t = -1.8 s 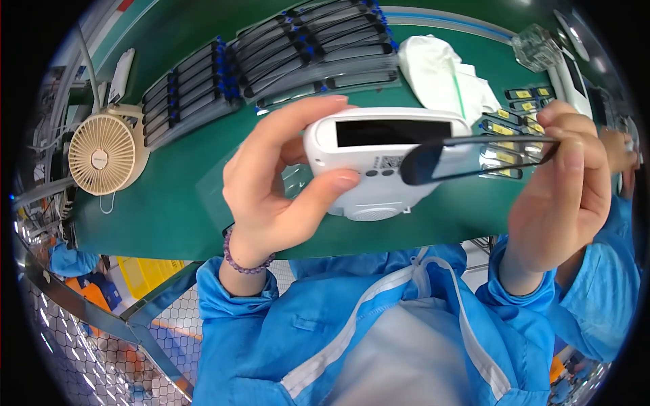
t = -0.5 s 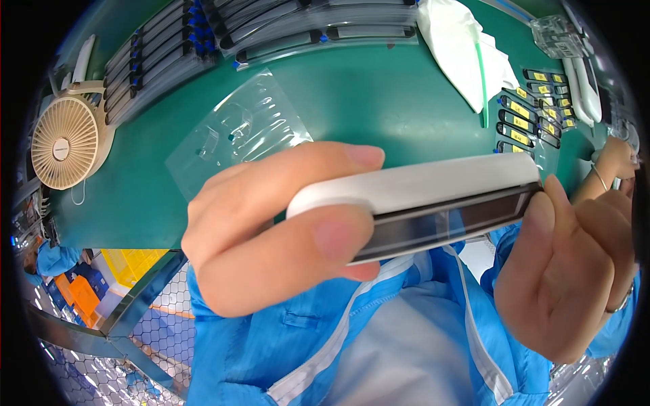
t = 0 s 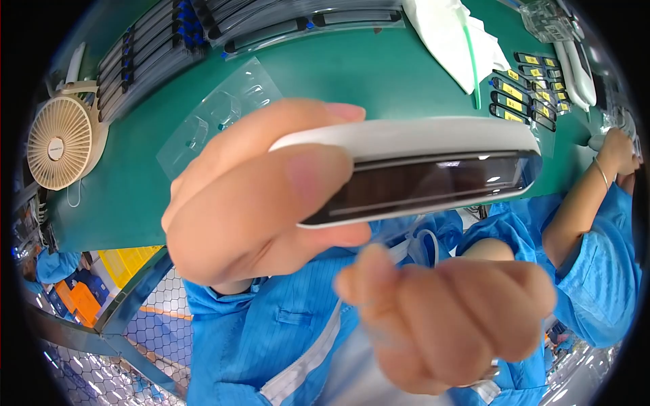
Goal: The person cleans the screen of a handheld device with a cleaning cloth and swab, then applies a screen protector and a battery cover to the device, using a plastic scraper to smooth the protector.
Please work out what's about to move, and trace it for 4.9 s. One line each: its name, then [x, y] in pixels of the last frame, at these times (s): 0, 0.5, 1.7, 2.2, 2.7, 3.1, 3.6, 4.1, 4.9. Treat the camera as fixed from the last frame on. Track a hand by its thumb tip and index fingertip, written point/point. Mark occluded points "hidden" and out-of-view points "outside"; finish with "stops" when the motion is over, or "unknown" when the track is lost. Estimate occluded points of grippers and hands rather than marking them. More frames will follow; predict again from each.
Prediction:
white handheld device: [406, 152] [411, 162] [424, 183] [416, 188] [406, 198] [455, 182] [410, 204] [427, 173] [394, 145]
black-rimmed clear screen cover: [421, 188] [423, 199] [431, 219] [432, 226] [431, 237] [460, 215] [411, 222] [453, 208] [482, 181]
green cleaning swab: [472, 63] [472, 63] [472, 63] [472, 63] [472, 63] [472, 63] [465, 35] [488, 40] hidden
left hand: [377, 257]/[315, 130] [380, 251]/[339, 146] [358, 261]/[228, 209] [273, 299]/[237, 254] [299, 289]/[264, 274] [379, 256]/[340, 155] [348, 239]/[325, 219] [385, 253]/[348, 173] [319, 222]/[345, 156]
right hand: [371, 235]/[391, 257] [294, 312]/[289, 314] [497, 240]/[558, 181] [488, 246]/[544, 194] [490, 250]/[557, 191] [484, 241]/[537, 191] [465, 57]/[473, 55] [517, 30]/[499, 13] unknown

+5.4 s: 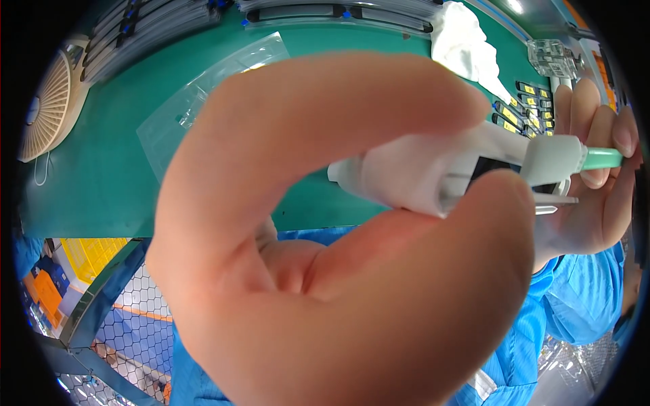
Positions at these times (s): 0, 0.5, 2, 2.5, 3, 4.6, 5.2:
white handheld device: [452, 162] [452, 169] [497, 169] [502, 178] [500, 176] [424, 192] [435, 133]
black-rimmed clear screen cover: [546, 202] [550, 209] [515, 209] [517, 216] [510, 213] [425, 203] [425, 123]
green cleaning swab: [594, 157] [604, 164] [595, 159] [617, 192] [583, 242] hidden [601, 88]
left hand: [350, 212]/[426, 146] [352, 206]/[417, 135] [361, 211]/[404, 132] [364, 226]/[398, 146] [355, 231]/[374, 154] [368, 268]/[339, 207] [381, 175]/[361, 109]

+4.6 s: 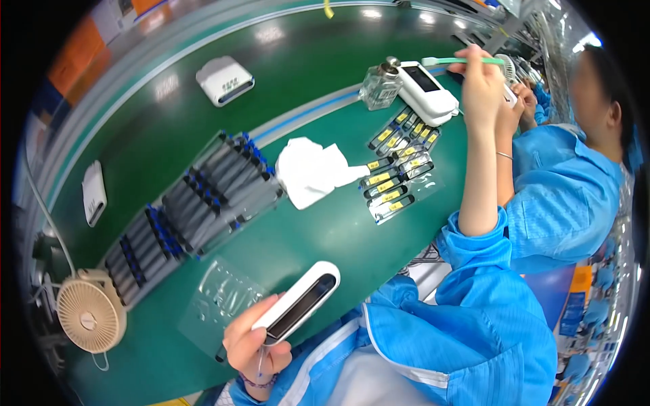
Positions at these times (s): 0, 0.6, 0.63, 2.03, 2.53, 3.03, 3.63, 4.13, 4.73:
white handheld device: [297, 302] [290, 272] [289, 269] [282, 242] [280, 241] [287, 240] [292, 235] [297, 233] [305, 220]
black-rimmed clear screen cover: [301, 307] [280, 273] [280, 270] [282, 246] [291, 248] [299, 253] [301, 249] [312, 247] [319, 232]
green cleaning swab: [462, 61] [421, 50] [421, 50] [440, 63] [378, 222] [437, 154] [396, 200] [452, 159] hidden
left hand: [296, 345]/[255, 329] [285, 303]/[240, 300] [282, 298]/[238, 294] [282, 278]/[233, 257] [298, 278]/[247, 248] [298, 283]/[254, 229] [291, 301]/[263, 235] [274, 292]/[256, 229] [287, 301]/[276, 236]
right hand: [470, 49]/[457, 56] [425, 36]/[416, 48] [424, 37]/[415, 49] [482, 76]/[456, 65] [457, 167]/[423, 173] [485, 155]/[449, 144] [427, 168]/[379, 171] [489, 158]/[467, 161] [439, 109]/[391, 90]

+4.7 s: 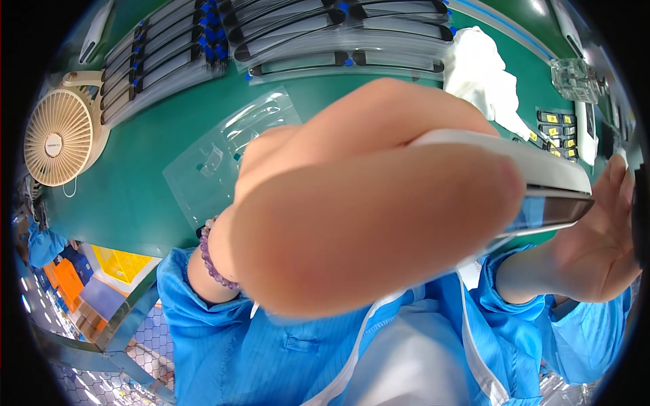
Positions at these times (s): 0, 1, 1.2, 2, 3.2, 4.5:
white handheld device: [528, 173] [465, 153] [458, 157] [466, 164] [474, 154] [543, 182]
black-rimmed clear screen cover: [538, 213] [573, 210] [573, 216] [574, 222] [589, 223] [549, 221]
green cleaning swab: hidden [606, 154] [605, 156] [603, 161] [619, 157] hidden
left hand: [383, 248]/[453, 143] [395, 251]/[430, 119] [383, 252]/[402, 119] [418, 249]/[458, 128] [403, 249]/[424, 117] [403, 238]/[450, 142]

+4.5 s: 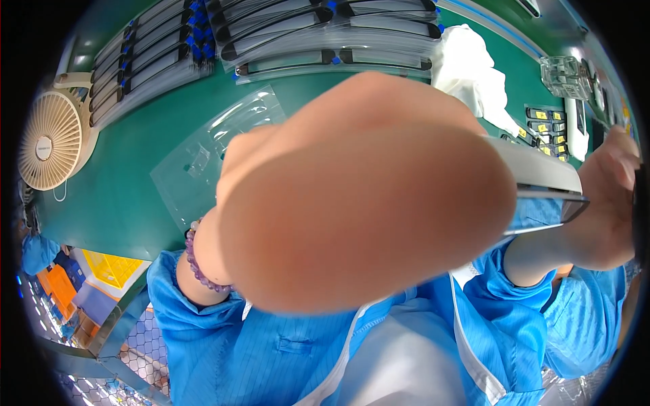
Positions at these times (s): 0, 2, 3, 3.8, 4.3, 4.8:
white handheld device: [533, 173] [553, 175] [547, 173] [564, 198] [528, 170] [538, 189]
black-rimmed clear screen cover: [540, 212] [558, 204] [553, 209] [570, 229] [537, 207] [554, 237]
green cleaning swab: hidden hidden [620, 190] [601, 275] [608, 241] [610, 198]
left hand: [391, 233]/[437, 133] [396, 276]/[434, 131] [373, 235]/[407, 127] [412, 255]/[467, 167] [416, 222]/[429, 137] [400, 245]/[441, 159]

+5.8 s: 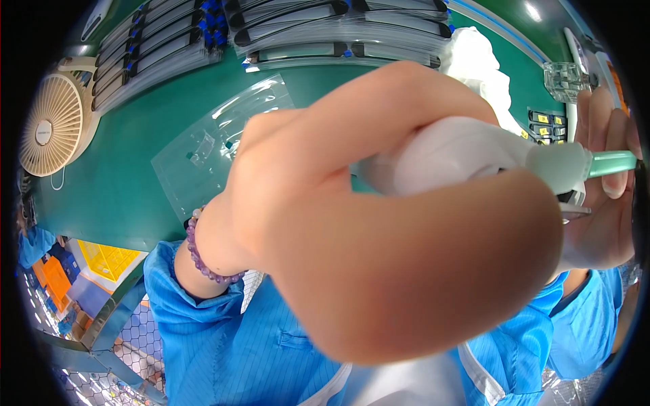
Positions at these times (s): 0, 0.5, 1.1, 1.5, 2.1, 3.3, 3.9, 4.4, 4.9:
white handheld device: [472, 154] [472, 156] [471, 156] [473, 156] [485, 162] [522, 176] [526, 174] [522, 178] [533, 176]
black-rimmed clear screen cover: [574, 212] [572, 211] [571, 210] [569, 212] [574, 220] [532, 215] [533, 212] [535, 217] [540, 208]
green cleaning swab: [603, 163] [606, 163] [607, 162] [601, 173] [616, 176] [607, 185] [609, 174] [611, 194] hidden
left hand: [352, 204]/[357, 89] [391, 206]/[405, 107] [390, 213]/[404, 114] [416, 208]/[438, 110] [362, 232]/[387, 130] [406, 241]/[518, 161] [411, 235]/[497, 153] [411, 227]/[493, 145] [415, 231]/[465, 145]

